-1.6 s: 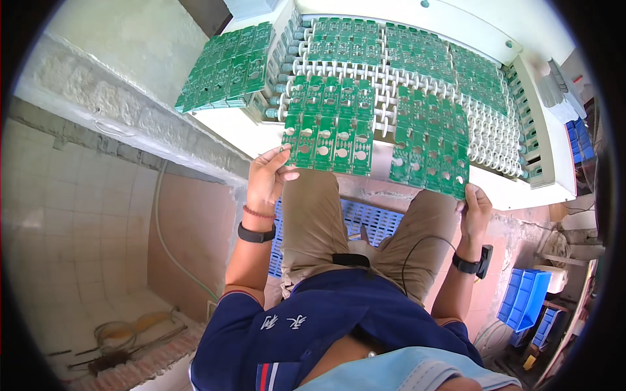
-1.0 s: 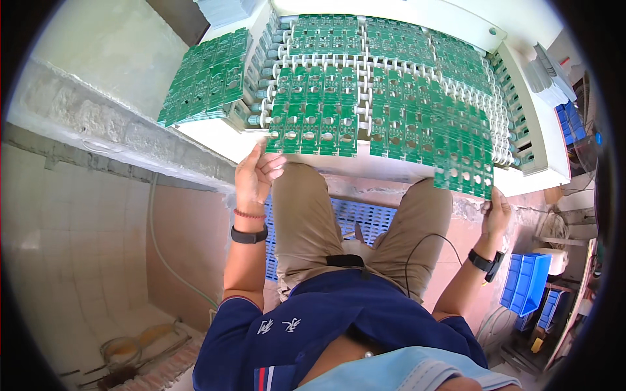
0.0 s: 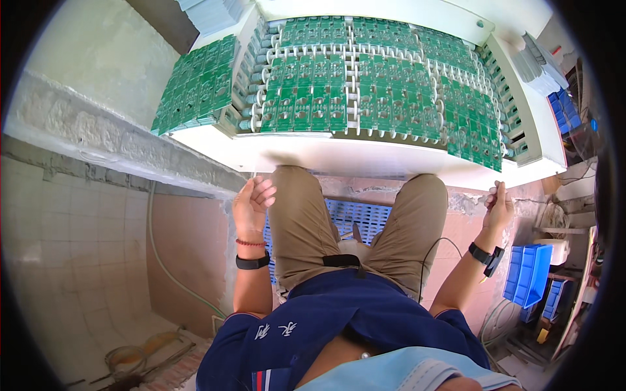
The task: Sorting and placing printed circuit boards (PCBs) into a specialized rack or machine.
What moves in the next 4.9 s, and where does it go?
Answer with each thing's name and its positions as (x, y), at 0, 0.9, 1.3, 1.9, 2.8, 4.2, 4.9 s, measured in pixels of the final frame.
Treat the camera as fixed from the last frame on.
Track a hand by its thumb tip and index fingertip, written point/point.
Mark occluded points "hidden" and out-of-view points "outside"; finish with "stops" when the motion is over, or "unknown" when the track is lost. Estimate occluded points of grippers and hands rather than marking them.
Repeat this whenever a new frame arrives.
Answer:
green circuit board panel: hidden hidden (181, 95) (181, 97) (330, 150) (306, 126) (306, 108)
green circuit board panel: hidden hidden (197, 85) (195, 87) (313, 158) (402, 128) (380, 98)
green circuit board panel: hidden hidden (163, 108) (161, 112) (294, 167) (409, 131) (469, 142)
left hand: (248, 182)/(259, 180) (146, 131)/(146, 130) (157, 126)/(157, 130) (168, 128)/(163, 129) (275, 201)/(305, 192) (265, 160)/(273, 157) (250, 152)/(262, 149)
right hand: (503, 184)/(496, 182) (336, 131)/(338, 134) (240, 87)/(247, 92) (238, 88)/(245, 94) (408, 191)/(399, 185) (457, 179)/(453, 175) (499, 185)/(496, 180)

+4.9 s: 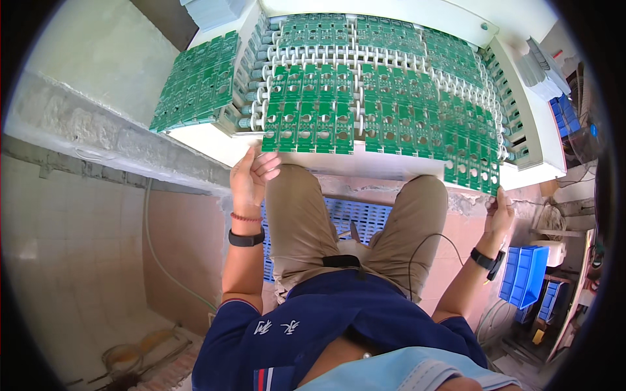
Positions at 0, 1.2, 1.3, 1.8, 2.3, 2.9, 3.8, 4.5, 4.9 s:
green circuit board panel: (310, 108) (314, 53) stops
green circuit board panel: (471, 145) (463, 73) stops
green circuit board panel: hidden hidden hidden (182, 94) (178, 97) (323, 153) (307, 146) (310, 118) (316, 103)
green circuit board panel: hidden hidden hidden (202, 81) (199, 84) (323, 153) (413, 152) (407, 115) (407, 115)
green circuit board panel: hidden hidden hidden (205, 79) (202, 82) (320, 155) (411, 157) (441, 147) (480, 146)
left hand: (250, 150)/(262, 148) (154, 123)/(151, 122) (156, 122)/(155, 121) (160, 120)/(157, 122) (172, 128)/(164, 128) (278, 198)/(299, 188) (270, 182)/(277, 174) (264, 150)/(271, 144) (253, 160)/(266, 158)
right hand: (500, 189)/(496, 184) (385, 150)/(380, 152) (361, 136)/(358, 138) (233, 89)/(244, 92) (242, 88)/(246, 94) (384, 191)/(381, 186) (458, 199)/(452, 195) (480, 186)/(474, 184) (504, 187)/(500, 185)

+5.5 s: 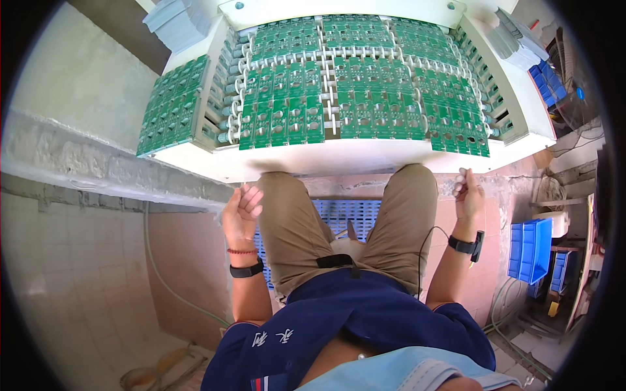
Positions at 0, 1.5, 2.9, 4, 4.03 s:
green circuit board panel: hidden hidden (167, 111) (223, 141) (235, 143)
green circuit board panel: hidden hidden (181, 100) (221, 142) (226, 148)
left hand: (235, 192)/(245, 187) (163, 192)/(163, 185) (145, 154)/(141, 151) (200, 192)/(213, 184) (213, 196)/(227, 188)
right hand: (471, 171)/(461, 169) (386, 189)/(381, 198) (283, 164)/(284, 171) (306, 145)/(298, 150) (322, 156)/(313, 160)

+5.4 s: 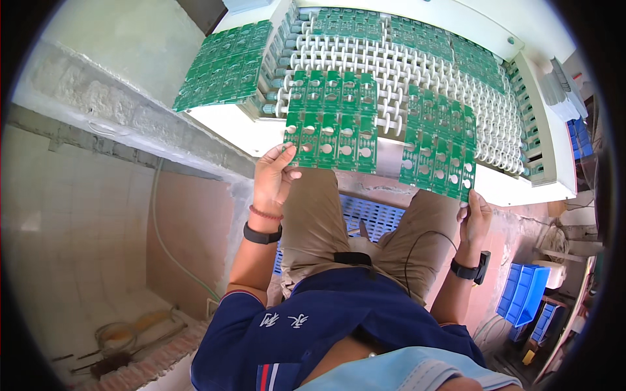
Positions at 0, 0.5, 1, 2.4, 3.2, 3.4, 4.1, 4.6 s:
green circuit board panel: (332, 120) (335, 104) (334, 56) stops
green circuit board panel: (439, 143) (429, 118) (408, 61) stops
green circuit board panel: hidden hidden (222, 67) (365, 161) (500, 106) (458, 86) stops
left hand: (292, 148)/(295, 144) (283, 127)/(291, 127) (219, 114)/(199, 92) (328, 215)/(343, 206) (296, 183)/(303, 176) (260, 160)/(260, 154) (183, 109)/(181, 107) (190, 113)/(181, 110)
right hand: (473, 191)/(465, 193) (468, 167)/(459, 166) (476, 179)/(467, 177) (432, 211)/(418, 209) (520, 132)/(520, 133) (516, 128)/(520, 127) (451, 129)/(451, 128) (410, 121)/(412, 118)

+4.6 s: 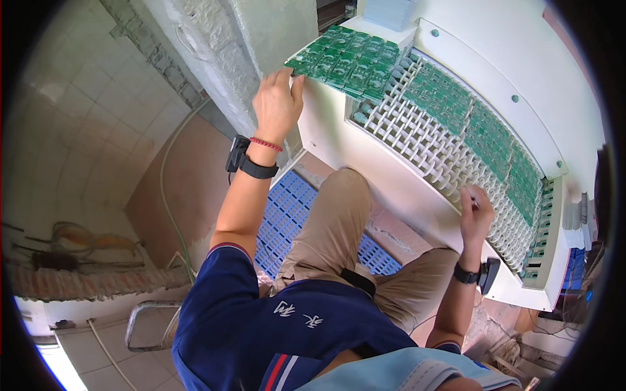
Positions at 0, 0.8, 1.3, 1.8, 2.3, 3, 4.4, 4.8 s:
green circuit board panel: (344, 62) (407, 126) (430, 182) (436, 181) (420, 144) (464, 106) stops
green circuit board panel: (344, 62) (407, 126) (433, 182) (441, 183) (478, 193) (503, 142) stops
green circuit board panel: (344, 62) (407, 126) (434, 182) (442, 183) (477, 197) (513, 228) (532, 183) (532, 183)
green circuit board panel: hidden (342, 60) (342, 60) (342, 60) (342, 60) (342, 60) (343, 69) (393, 131)
green circuit board panel: hidden hidden hidden hidden hidden hidden (338, 68) (385, 130)
left hand: (301, 78)/(291, 70) (342, 145)/(352, 141) (382, 190)/(390, 191) (388, 186)/(391, 185) (366, 144)/(368, 146) (364, 148)/(357, 143) (284, 80)/(295, 80) (315, 142)/(328, 132)
right hand: (465, 190)/(467, 189) (449, 177)/(441, 180) (444, 232)/(438, 229) (459, 237)/(454, 237) (486, 245)/(481, 243) (517, 272)/(517, 271) (479, 262)/(474, 261) (464, 256)/(459, 255)

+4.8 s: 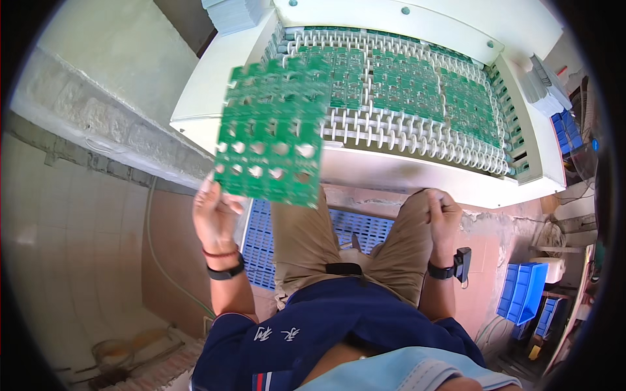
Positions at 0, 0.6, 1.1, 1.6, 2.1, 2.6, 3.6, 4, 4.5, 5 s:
green circuit board panel: (273, 130) (350, 173) (353, 171) (320, 155) (313, 136) (316, 125) (318, 93) stops
green circuit board panel: (273, 130) (349, 173) (352, 170) (410, 167) (412, 146) (411, 137) (408, 106) stops
left hand: (216, 183)/(224, 166) (301, 211)/(309, 199) (314, 214)/(315, 201) (282, 195)/(281, 184) (271, 168)/(274, 159) (275, 159)/(278, 149) (283, 192)/(294, 185) (214, 218)/(218, 210) (239, 210)/(244, 203) (308, 165)/(307, 153)
right hand: (432, 193)/(427, 195) (391, 218)/(388, 218) (393, 217)/(391, 215) (451, 210)/(445, 210) (455, 188)/(448, 185) (455, 181)/(446, 176) (402, 219)/(394, 221) (427, 228)/(419, 226) (440, 231)/(431, 229) (449, 229)/(442, 230)

